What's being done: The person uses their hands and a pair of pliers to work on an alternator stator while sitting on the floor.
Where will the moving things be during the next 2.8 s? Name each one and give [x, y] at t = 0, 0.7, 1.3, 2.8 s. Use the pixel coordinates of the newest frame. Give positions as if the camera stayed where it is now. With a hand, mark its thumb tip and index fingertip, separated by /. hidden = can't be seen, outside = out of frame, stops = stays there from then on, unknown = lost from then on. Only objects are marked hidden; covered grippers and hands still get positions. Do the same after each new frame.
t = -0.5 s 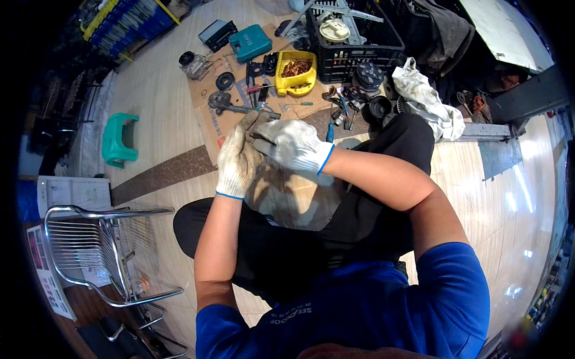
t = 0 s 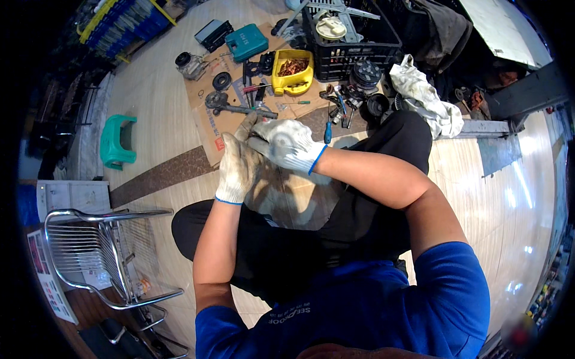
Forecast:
small thin dark metal piece: [256, 135] [259, 130] [262, 124] [259, 140]
left hand: [222, 135]/[258, 116] [237, 126]/[261, 117] [257, 135]/[253, 121] [229, 126]/[237, 116]
right hand: [254, 144]/[262, 136] [264, 135]/[267, 127] [260, 132]/[268, 124] [263, 145]/[263, 138]

